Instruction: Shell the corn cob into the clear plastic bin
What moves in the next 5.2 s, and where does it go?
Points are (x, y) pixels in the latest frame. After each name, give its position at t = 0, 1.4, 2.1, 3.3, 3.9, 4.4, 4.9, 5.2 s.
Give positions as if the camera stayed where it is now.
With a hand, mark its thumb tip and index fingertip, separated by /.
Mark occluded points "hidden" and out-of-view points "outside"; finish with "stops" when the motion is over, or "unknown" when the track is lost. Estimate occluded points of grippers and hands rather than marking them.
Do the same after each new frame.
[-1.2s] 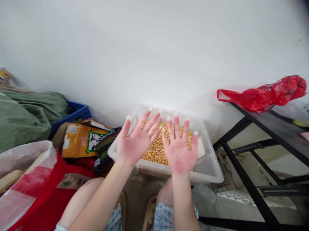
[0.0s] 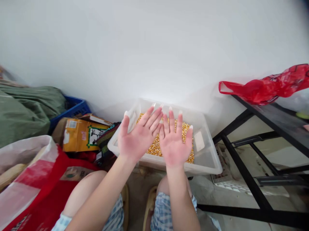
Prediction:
left hand: (128, 116)/(153, 106) (105, 132)/(153, 116) (112, 130)/(150, 112) (128, 129)/(153, 110) (104, 132)/(159, 116) (95, 134)/(158, 119) stops
right hand: (191, 129)/(181, 114) (227, 159)/(193, 132) (229, 159)/(193, 132) (230, 157)/(197, 129) (226, 163)/(202, 133) unknown

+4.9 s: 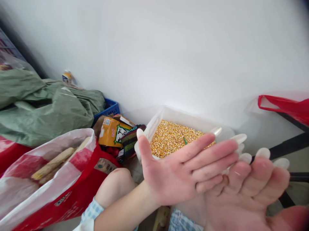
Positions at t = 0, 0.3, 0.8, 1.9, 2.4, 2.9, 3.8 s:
left hand: (143, 137)/(217, 137) (146, 138)/(211, 134) (159, 132)/(202, 125) (134, 118)/(173, 100) (134, 124)/(179, 108) (136, 127)/(179, 111) (139, 129)/(183, 115)
right hand: (284, 224)/(256, 175) (286, 212)/(257, 167) (266, 180)/(241, 147) (240, 150)/(213, 126) (250, 164)/(217, 135) (256, 164)/(220, 134) (251, 162)/(216, 134)

